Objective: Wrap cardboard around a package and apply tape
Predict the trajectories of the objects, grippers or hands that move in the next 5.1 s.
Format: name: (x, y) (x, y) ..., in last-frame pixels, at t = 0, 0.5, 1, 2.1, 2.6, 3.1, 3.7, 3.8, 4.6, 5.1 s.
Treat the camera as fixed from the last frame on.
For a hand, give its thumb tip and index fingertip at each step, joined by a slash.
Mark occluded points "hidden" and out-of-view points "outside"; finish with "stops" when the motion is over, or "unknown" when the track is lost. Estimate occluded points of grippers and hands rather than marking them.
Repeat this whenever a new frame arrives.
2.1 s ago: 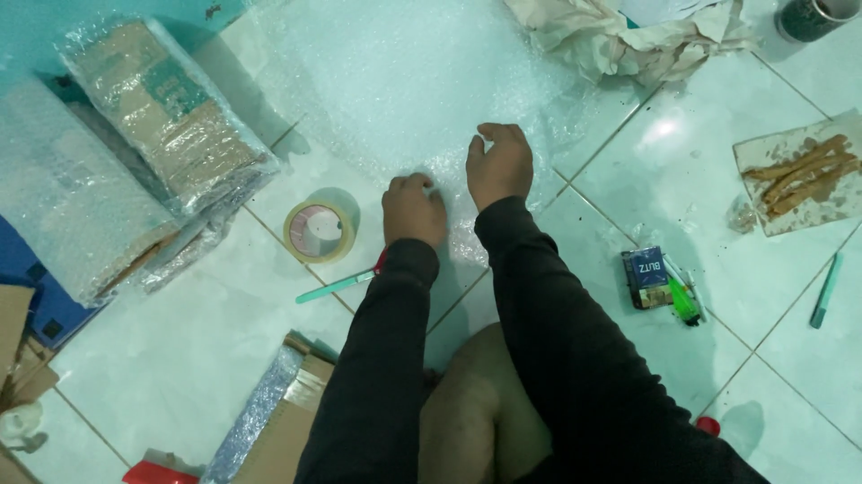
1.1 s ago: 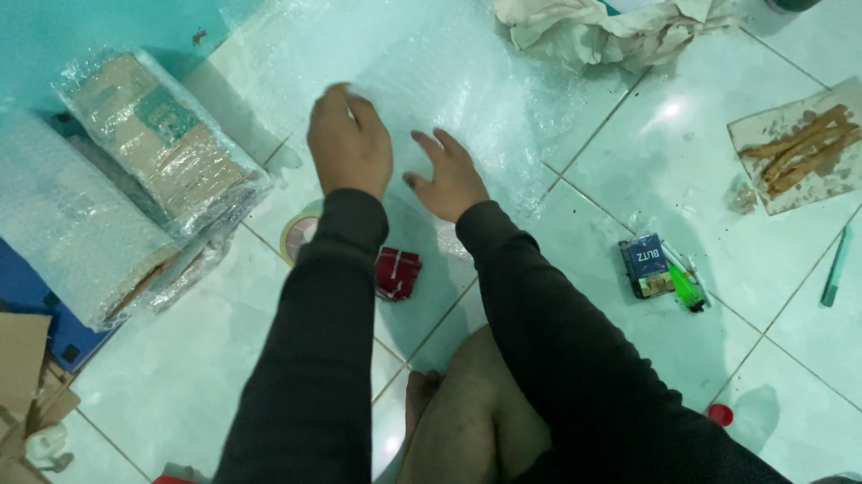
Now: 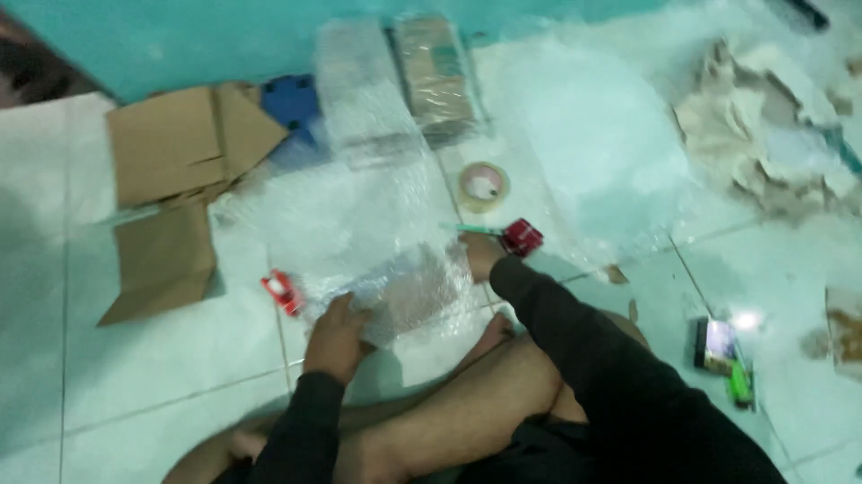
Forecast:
bubble wrap sheet: (364, 249) (371, 258) (375, 258) (402, 285) stops
cardboard-covered package: (401, 293) (380, 321) (465, 287) (367, 265) (353, 269) (348, 219) (350, 222) (348, 222) (349, 220) (343, 228)
teal-handled knife: (478, 230) (478, 230) hidden (476, 234) (494, 222) (502, 230) stops
dark red packet: (521, 238) (521, 238) hidden hidden (555, 241) (540, 237) stops
left hand: (367, 338)/(369, 314) (364, 349)/(373, 335) (366, 352)/(375, 337) (325, 304)/(309, 289) (323, 301)/(322, 291) (317, 255)/(309, 239) (330, 258)/(297, 262) (329, 256)/(296, 259) (359, 261)/(331, 240) (372, 263)/(356, 244)
right hand: (443, 264)/(455, 238) (450, 278)/(458, 266) (523, 234)/(529, 221) (484, 241)/(478, 224) (486, 230)/(501, 217) (424, 215)/(435, 200) (418, 228)/(428, 217) (417, 226)/(427, 216) (409, 226)/(425, 213) (358, 207)/(342, 196)

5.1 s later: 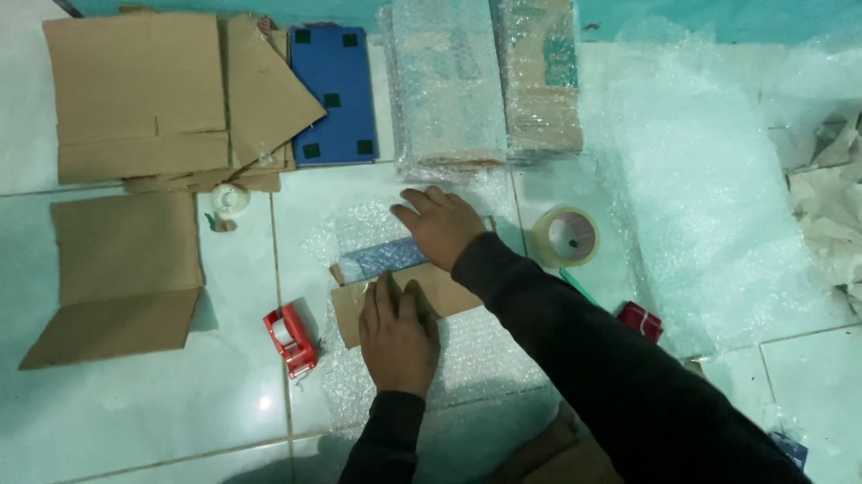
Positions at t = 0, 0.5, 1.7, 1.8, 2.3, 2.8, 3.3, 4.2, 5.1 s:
bubble wrap sheet: (424, 316) (428, 317) (435, 323) (435, 324) (440, 329) (442, 338) (444, 338) (445, 345) (419, 360)
cardboard-covered package: (411, 282) (412, 282) (426, 286) (427, 287) (430, 288) (436, 286) (432, 288) (431, 292) (425, 289)
left hand: (428, 320)/(410, 286) (425, 317)/(409, 287) (433, 329)/(412, 279) (434, 329)/(413, 279) (439, 330)/(399, 280) (400, 298)/(365, 250) (364, 298)/(365, 290) (410, 338)/(387, 300) (284, 416)/(232, 338)
right hand: (418, 230)/(398, 209) (432, 214)/(431, 214) (484, 216)/(477, 216) (484, 223)/(477, 222) (492, 259)/(484, 259) (490, 259)/(491, 262) (490, 255)/(501, 268) (481, 286)/(477, 283) (279, 372)/(310, 345)

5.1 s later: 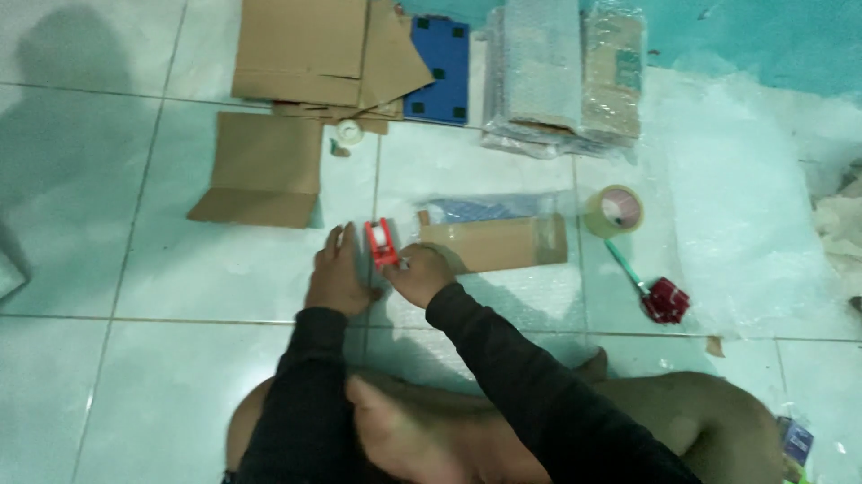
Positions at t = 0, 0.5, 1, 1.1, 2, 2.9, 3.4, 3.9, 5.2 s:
red tape dispenser: (381, 245) (375, 244) (372, 248) (373, 247) (352, 234) (345, 235) stops
left hand: (378, 295)/(348, 227) (383, 274)/(368, 224) (374, 276)/(360, 224) (373, 276)/(359, 225) (358, 265)/(328, 213) (441, 258)/(445, 219) (446, 266)/(458, 240) stops
right hand: (377, 263)/(395, 257) (384, 255)/(385, 260) (376, 269)/(393, 274) (377, 272)/(390, 276) (401, 268)/(412, 248) (477, 238)/(466, 211) (477, 249)/(473, 229) (478, 252)/(473, 247) (475, 243)/(493, 239)

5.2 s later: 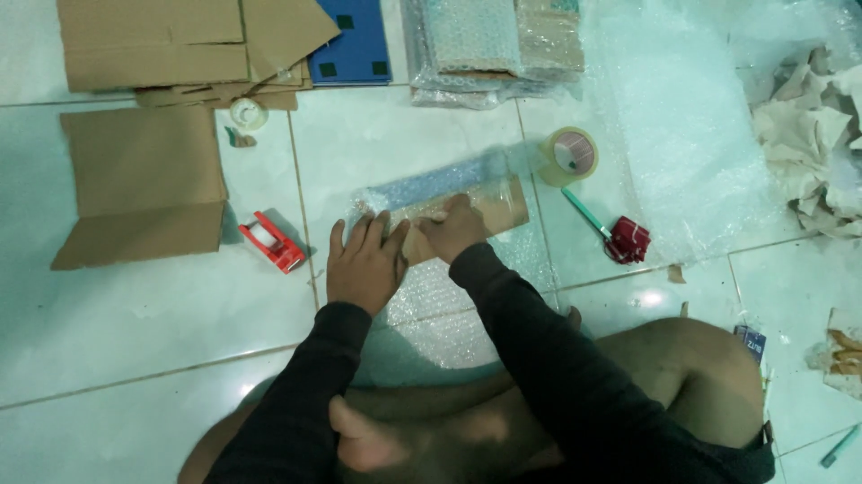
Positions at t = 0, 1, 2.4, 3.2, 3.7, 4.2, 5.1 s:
cardboard-covered package: (442, 206) (426, 216) (447, 209) stops
left hand: (399, 252)/(405, 225) (374, 253)/(359, 204) (407, 260)/(407, 233) (311, 280)/(247, 220) (293, 274)/(255, 224) (301, 279)/(265, 228) (307, 277)/(267, 227)
right hand: (428, 218)/(446, 209) (441, 189)/(439, 180) (438, 247)/(425, 232) (380, 250)/(376, 236) (286, 250)/(290, 262) (303, 265)/(313, 265) (313, 291)/(320, 288)

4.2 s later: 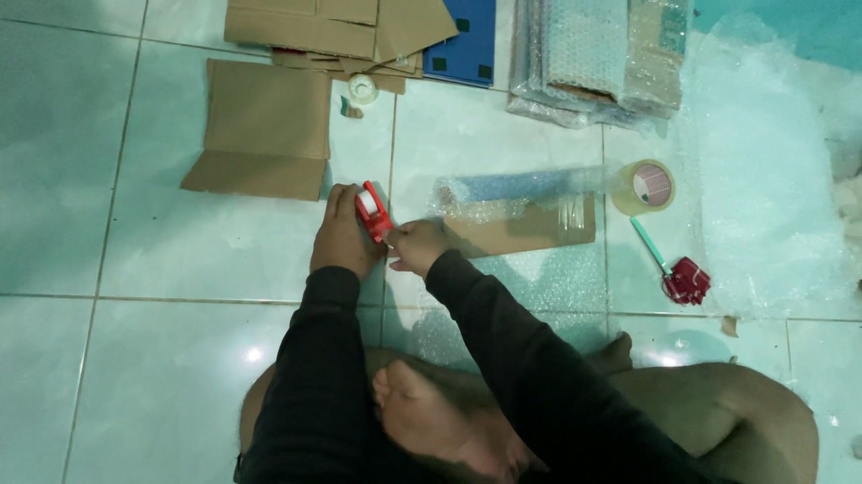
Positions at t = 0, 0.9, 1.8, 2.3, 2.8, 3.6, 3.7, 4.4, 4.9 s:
bubble wrap sheet: (519, 262) (519, 262) (529, 234) (521, 239) (522, 242) (510, 245) stops
cardboard-covered package: (516, 214) (516, 214) (513, 217) (508, 219) (509, 220) (503, 221) stops
left hand: (384, 244)/(362, 192) (390, 244)/(363, 192) (560, 254)/(561, 203) (562, 253)/(564, 212) (551, 239)/(562, 209) (551, 249)/(553, 221) (553, 254)/(554, 222) (558, 253)/(553, 232) (553, 249)/(550, 228)
right hand: (385, 233)/(390, 236) (387, 260)/(391, 259) (586, 228)/(589, 181) (591, 222)/(594, 181) (595, 233)/(588, 188) (580, 219)/(572, 216) (577, 222)/(569, 217) (570, 218)/(585, 213) (576, 216)/(589, 215)

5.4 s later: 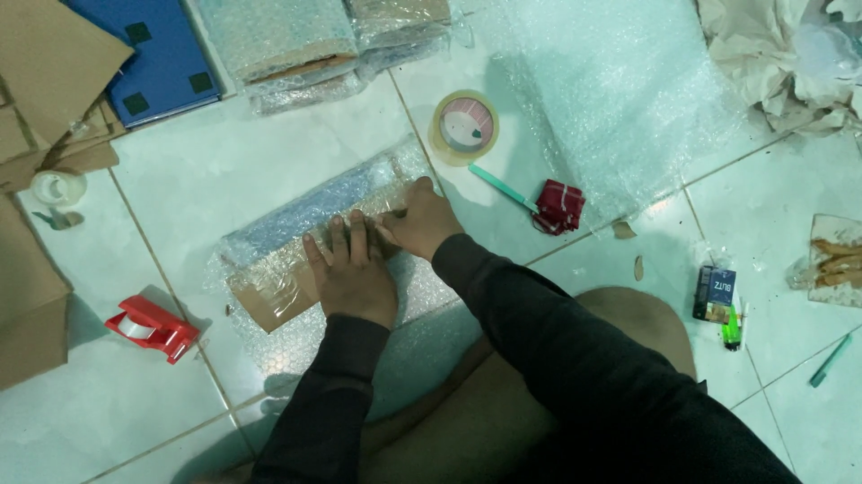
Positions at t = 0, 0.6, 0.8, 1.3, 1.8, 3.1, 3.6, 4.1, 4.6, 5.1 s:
bubble wrap sheet: (337, 266) (335, 273) (325, 282) (333, 296) (348, 315) (373, 336) (369, 331) (368, 311) stops
cardboard-covered package: (325, 242) (322, 246) (311, 253) (318, 254) (322, 271) (369, 335) (364, 335) (360, 312) stops
left hand: (374, 264)/(369, 231) (377, 274)/(370, 233) (386, 303)/(368, 258) (405, 343)/(388, 298) (440, 384)/(423, 356) (454, 405)/(408, 374) (440, 394)/(416, 365) (440, 383)/(409, 338) (439, 394)/(413, 357) (330, 361)/(290, 345)
right hand: (384, 214)/(412, 198) (390, 224)/(408, 200) (367, 244)/(361, 198) (377, 250)/(311, 183) (382, 245)/(335, 202) (422, 354)/(403, 315) (415, 391)/(365, 294) (421, 330)/(366, 278) (425, 332)/(370, 285) (414, 322)/(372, 266)

